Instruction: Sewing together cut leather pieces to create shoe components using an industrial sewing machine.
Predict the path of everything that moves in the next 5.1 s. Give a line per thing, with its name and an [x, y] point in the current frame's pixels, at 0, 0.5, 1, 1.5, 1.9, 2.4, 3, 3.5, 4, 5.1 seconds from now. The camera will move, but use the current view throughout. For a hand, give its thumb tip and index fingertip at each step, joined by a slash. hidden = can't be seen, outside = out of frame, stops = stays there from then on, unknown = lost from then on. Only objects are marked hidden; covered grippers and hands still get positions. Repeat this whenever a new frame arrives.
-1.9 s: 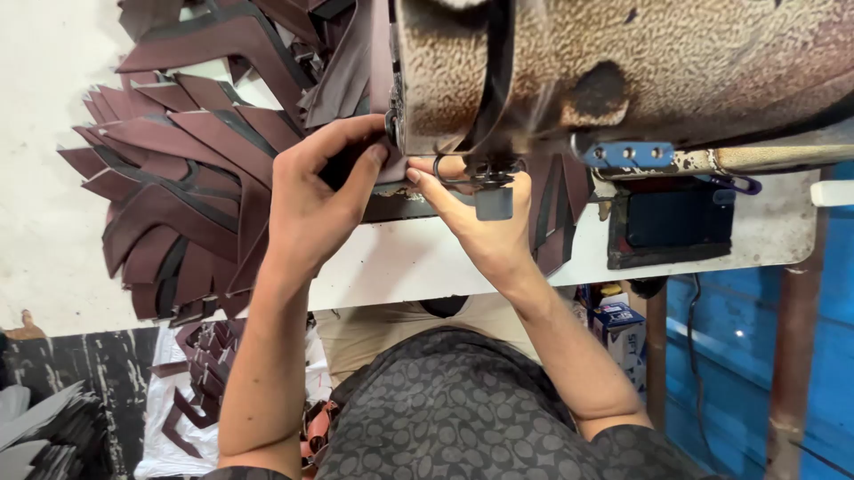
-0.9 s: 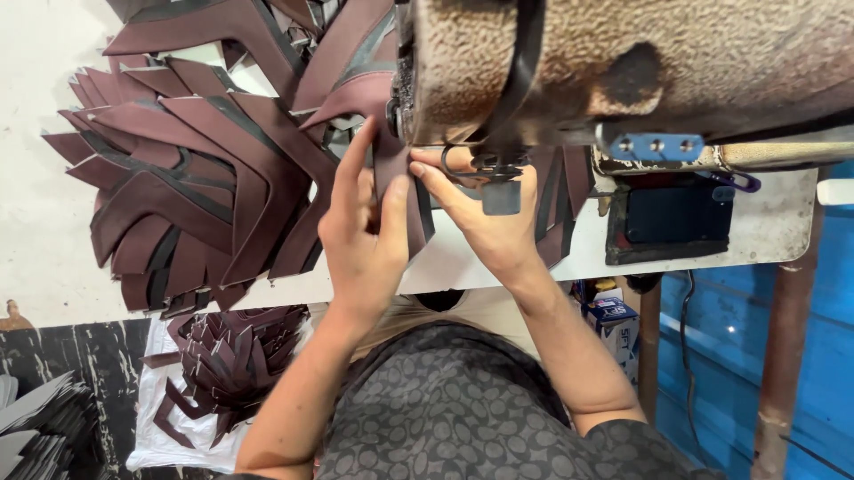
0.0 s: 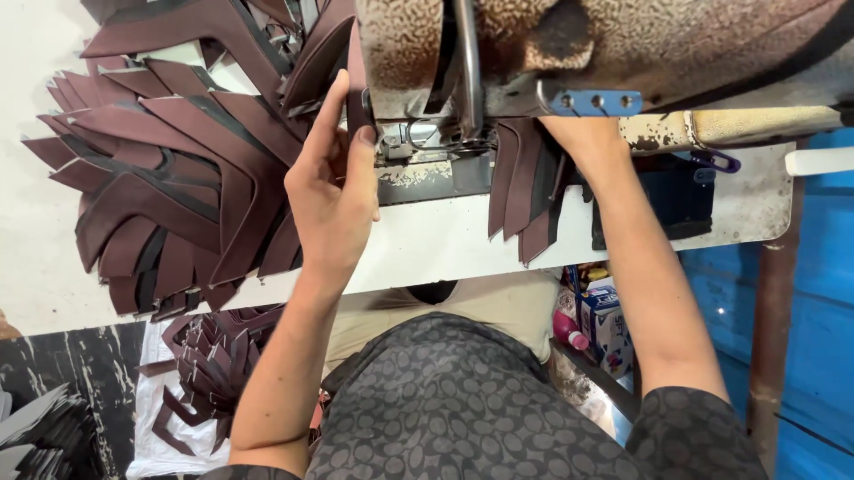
maroon V-shaped leather piece: [355, 60] [334, 64] [334, 64] hidden hidden hidden hidden hidden hidden hidden
maroon V-shaped leather piece: [550, 153] [397, 225] [398, 241] [374, 195] [366, 146] [349, 123] [353, 115] [349, 68] [348, 59] [348, 59]
maroon V-shaped leather piece: hidden hidden hidden hidden hidden hidden hidden hidden [524, 187] [366, 198]
left hand: [370, 138]/[344, 76] [387, 215]/[379, 185] [371, 173]/[361, 131] [361, 195]/[345, 143] [354, 127]/[356, 101] [354, 142]/[356, 118] [368, 160]/[350, 115] [361, 188]/[334, 135] [357, 173]/[332, 131] [361, 201]/[342, 150]
right hand: [527, 81]/[537, 51] [404, 250]/[417, 175] [402, 166]/[396, 145] [400, 163]/[394, 141] [400, 162]/[396, 142] [429, 152]/[424, 151] [395, 163]/[391, 143] [436, 147]/[442, 129] [502, 145]/[527, 123] [396, 167]/[390, 146]

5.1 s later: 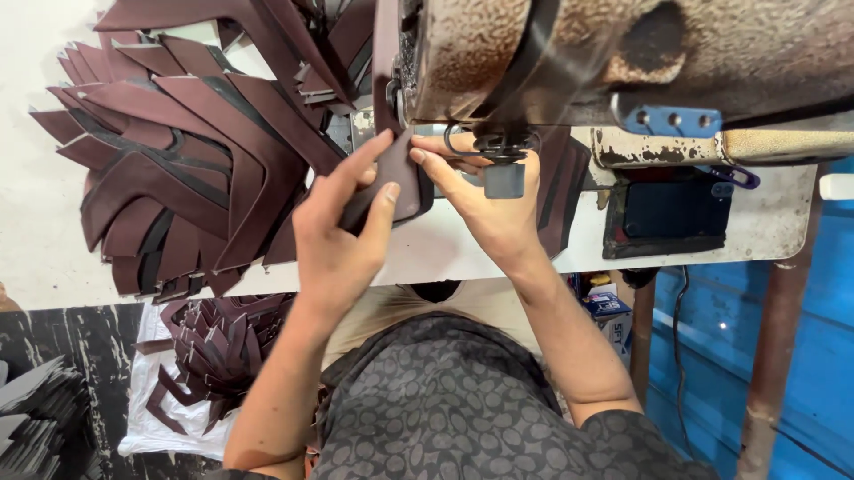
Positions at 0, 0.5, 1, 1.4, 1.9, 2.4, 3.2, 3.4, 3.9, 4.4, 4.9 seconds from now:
maroon V-shaped leather piece: [400, 189] [399, 133] [395, 114] [394, 104] [385, 52] [382, 49] [382, 49] hidden hidden hidden hidden
maroon V-shaped leather piece: hidden hidden hidden hidden hidden [560, 179] [412, 237] [403, 213] [395, 146] [379, 123] [385, 119]
left hand: [389, 192]/[376, 138] [390, 108]/[396, 88] [395, 150]/[395, 116] [398, 147]/[390, 104] [389, 169]/[363, 111] [392, 188]/[375, 147] [387, 143]/[385, 101] [393, 172]/[378, 114] [380, 128]/[384, 97] [373, 133]/[382, 113] [396, 162]/[383, 116]
right hand: [428, 159]/[423, 138] [433, 155]/[426, 138] [459, 150]/[459, 133] [429, 162]/[424, 140] [487, 145]/[499, 129] [534, 173]/[560, 143] [427, 163]/[423, 141] [424, 163]/[420, 140] [427, 162]/[423, 139] [451, 155]/[460, 130] [424, 167]/[420, 149]

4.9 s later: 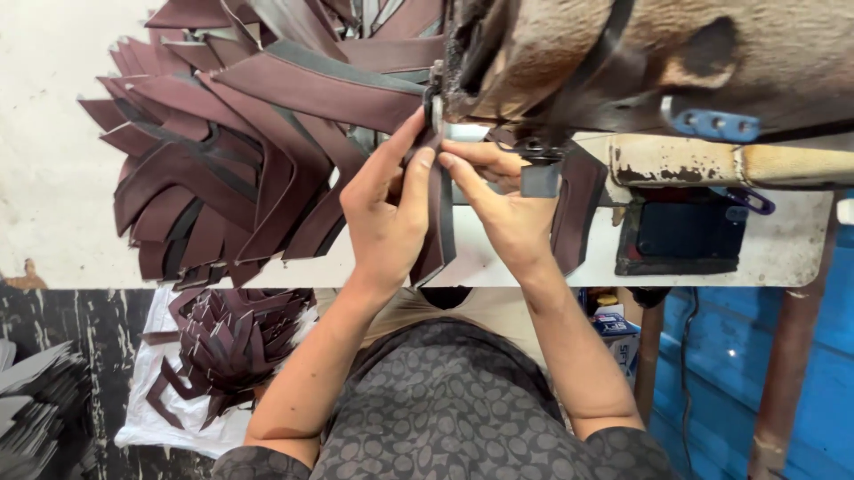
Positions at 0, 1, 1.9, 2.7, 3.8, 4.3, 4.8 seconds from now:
maroon V-shaped leather piece: [420, 113] [417, 43] [425, 53] [425, 53] hidden hidden hidden
maroon V-shaped leather piece: hidden [530, 159] [443, 240] [428, 200] [417, 120] [431, 96] [424, 40]
left hand: [427, 156]/[419, 110] [402, 141]/[386, 85] [429, 219]/[403, 159] [420, 193]/[414, 135] [412, 142]/[418, 118] [431, 149]/[423, 103] [418, 160]/[400, 102]
right hand: [452, 164]/[449, 146] [524, 151]/[556, 129] [479, 272]/[505, 214] [453, 165]/[451, 144] [464, 165]/[464, 147] [456, 165]/[452, 149] [479, 159]/[479, 145]

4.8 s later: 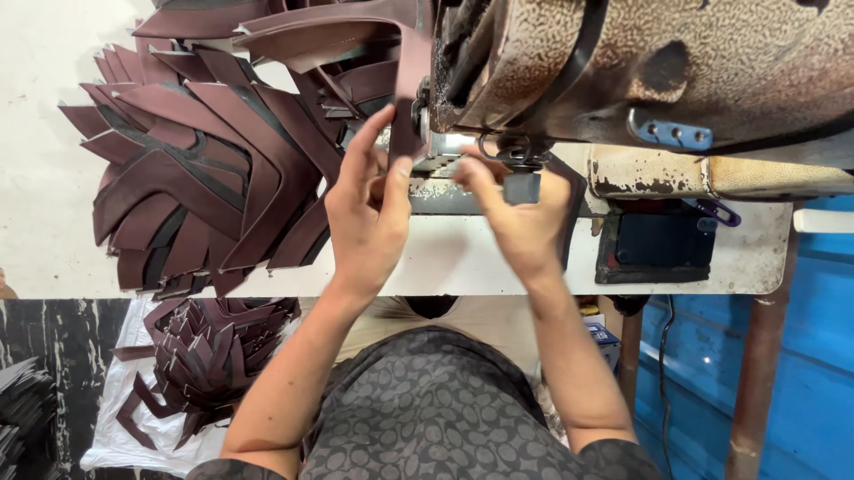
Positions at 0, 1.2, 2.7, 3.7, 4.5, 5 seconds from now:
maroon V-shaped leather piece: hidden [430, 243] [411, 127] [407, 71] stops
maroon V-shaped leather piece: hidden hidden [562, 182] [534, 247] [422, 239] [420, 220]
left hand: [406, 166]/[389, 111] [411, 188]/[403, 143] [409, 159]/[408, 120] [399, 177]/[381, 119] [407, 199]/[391, 147] [408, 171]/[400, 122]
right hand: [465, 166]/[464, 153] [445, 172]/[441, 155] [463, 158]/[460, 161] [506, 157]/[521, 151] [440, 192]/[448, 161] [435, 169]/[432, 149]

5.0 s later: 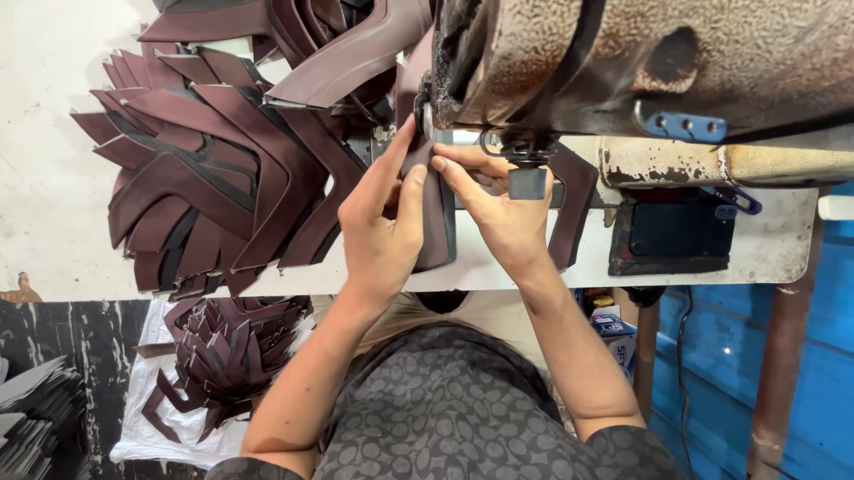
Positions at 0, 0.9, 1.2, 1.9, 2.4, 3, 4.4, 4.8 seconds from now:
maroon V-shaped leather piece: [432, 220] [411, 85] [413, 132] [413, 51] [399, 19] outside [414, 62] [414, 62]
maroon V-shaped leather piece: [576, 180] [576, 180] [576, 180] [576, 180] [553, 165] [528, 149] [422, 217] [414, 166]
loose heap of stitched leather pieces: [307, 40] [307, 40] [307, 40] [307, 40] [307, 40] outside hidden hidden
left hand: [418, 170]/[409, 119] [412, 121]/[421, 106] [424, 156]/[420, 116] [408, 195]/[385, 137] [379, 125]/[375, 80] outside [410, 186]/[400, 129] [405, 159]/[410, 117]
right hand: [446, 166]/[442, 145] [452, 160]/[447, 141] [450, 159]/[448, 140] [445, 161]/[440, 142] [508, 158]/[506, 145] [527, 149]/[559, 126] [443, 177]/[439, 156] [446, 176]/[444, 153]

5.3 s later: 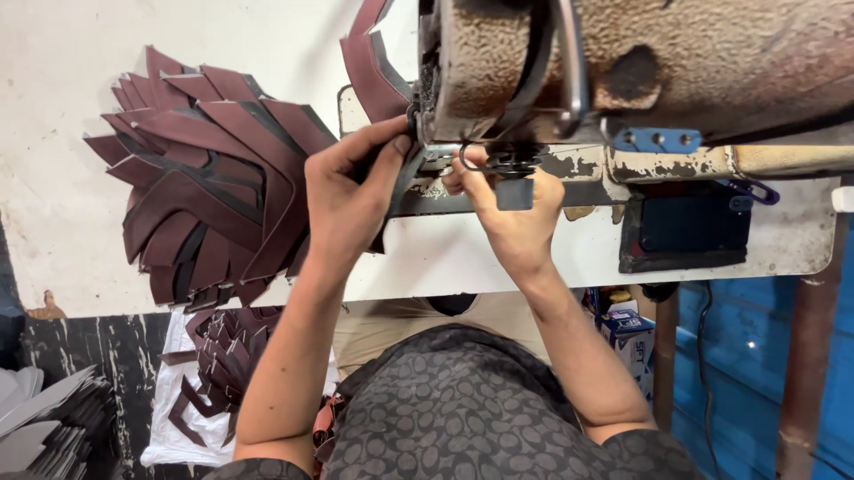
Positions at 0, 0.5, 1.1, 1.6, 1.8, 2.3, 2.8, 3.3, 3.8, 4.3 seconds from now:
maroon V-shaped leather piece: [404, 140] [417, 152] [414, 91] [398, 70] [366, 50] stops
stack of maroon and black leather pieces: [267, 167] [267, 167] [267, 167] [267, 167] [267, 167] [247, 166] [266, 176] [98, 200] [134, 210] [100, 191]
left hand: [404, 142]/[410, 125] [420, 176]/[410, 125] [421, 201]/[395, 144] [387, 164]/[370, 114] [324, 203]/[282, 178] [330, 208]/[252, 177] [335, 252]/[303, 192] [208, 216]/[43, 216] [186, 256]/[63, 234] [147, 229]/outside
right hand: [461, 167]/[459, 150] [444, 174]/[441, 155] [451, 181]/[447, 160] [505, 193]/[491, 193] [522, 218]/[519, 222] [510, 220]/[508, 229] [516, 214]/[516, 220] [513, 219]/[514, 225] stops

